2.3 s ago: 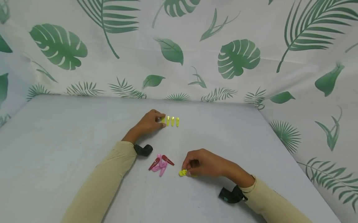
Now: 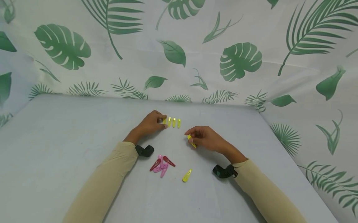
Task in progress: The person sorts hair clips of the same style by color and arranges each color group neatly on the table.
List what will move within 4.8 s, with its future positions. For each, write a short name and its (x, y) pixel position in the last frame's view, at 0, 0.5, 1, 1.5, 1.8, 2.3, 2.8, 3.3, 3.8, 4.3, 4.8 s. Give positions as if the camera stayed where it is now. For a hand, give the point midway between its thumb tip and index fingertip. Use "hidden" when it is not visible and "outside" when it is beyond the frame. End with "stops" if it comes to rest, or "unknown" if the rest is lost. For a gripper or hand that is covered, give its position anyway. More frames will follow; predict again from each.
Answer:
yellow hair clip: (191, 141) (189, 134) (187, 128) (187, 125) (186, 124) stops
right hand: (194, 139) (193, 132) (192, 125) (191, 122) (191, 121) (190, 120) (189, 120) (190, 119) (192, 120) (193, 130) (194, 140)

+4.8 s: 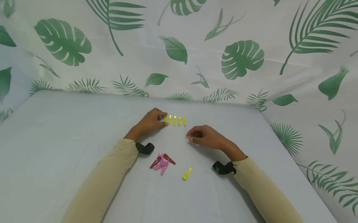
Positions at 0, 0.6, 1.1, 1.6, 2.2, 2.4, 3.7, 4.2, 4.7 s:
yellow hair clip: (187, 173) (187, 173) (187, 173) (185, 177) (183, 174) (183, 173) (188, 156) (189, 149) (190, 138)
right hand: (195, 138) (194, 146) (190, 160) (188, 171) (188, 173) (188, 173) (189, 153) (192, 145) (194, 134)

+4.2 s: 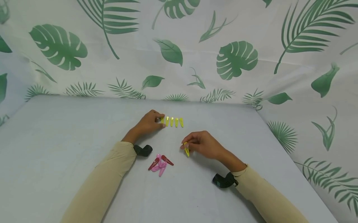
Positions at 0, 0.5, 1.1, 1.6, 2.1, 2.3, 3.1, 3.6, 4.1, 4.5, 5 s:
yellow hair clip: (187, 149) (187, 139) (188, 128) (186, 125) stops
left hand: (171, 120) (171, 120) (171, 120) (171, 120) (171, 120) (171, 120) (171, 119) (172, 120) (174, 131) (175, 147) (169, 158)
right hand: (190, 145) (191, 134) (193, 124) (191, 120) (191, 118) (192, 118) (191, 119) (193, 115) (190, 117) (189, 125) (182, 137)

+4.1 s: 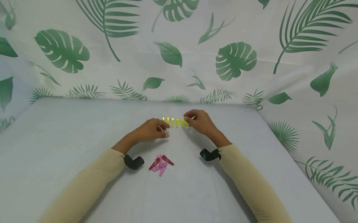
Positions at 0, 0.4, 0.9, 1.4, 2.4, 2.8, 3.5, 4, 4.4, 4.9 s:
pink hair clip: (160, 159) (160, 159) (159, 159) (157, 156) (152, 144) (153, 146) (157, 142) (160, 137) (162, 135) (164, 135)
pink hair clip: (157, 167) (157, 167) (157, 167) (157, 167) (154, 167) (157, 167) (169, 146) (169, 137) stops
left hand: (175, 131) (175, 147) (169, 158) (167, 155) (161, 140) (162, 142) (166, 136) (168, 132) (168, 131) (171, 130)
right hand: (190, 118) (189, 125) (182, 137) (177, 150) (157, 168) (163, 168) (172, 146) (175, 135) (175, 131) (175, 131)

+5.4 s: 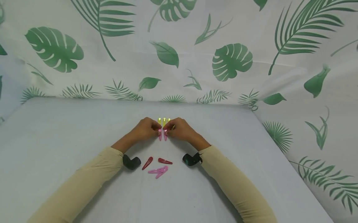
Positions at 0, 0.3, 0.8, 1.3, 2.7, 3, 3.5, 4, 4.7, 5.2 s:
pink hair clip: (156, 171) (156, 171) (156, 171) (156, 171) (156, 169) (157, 171) (160, 170) (158, 166) (168, 155) (170, 145)
right hand: (171, 132) (172, 129) (173, 130) (170, 146) (165, 170) (166, 170) (167, 170) (166, 161) (170, 149) (174, 140)

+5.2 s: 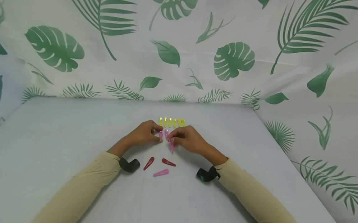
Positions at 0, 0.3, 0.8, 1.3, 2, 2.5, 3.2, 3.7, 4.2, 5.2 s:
pink hair clip: (172, 146) (170, 141) (171, 136) stops
right hand: (176, 140) (176, 135) (177, 130) (178, 130) (178, 127) (178, 140) (172, 161) (170, 162) (165, 168) (165, 170)

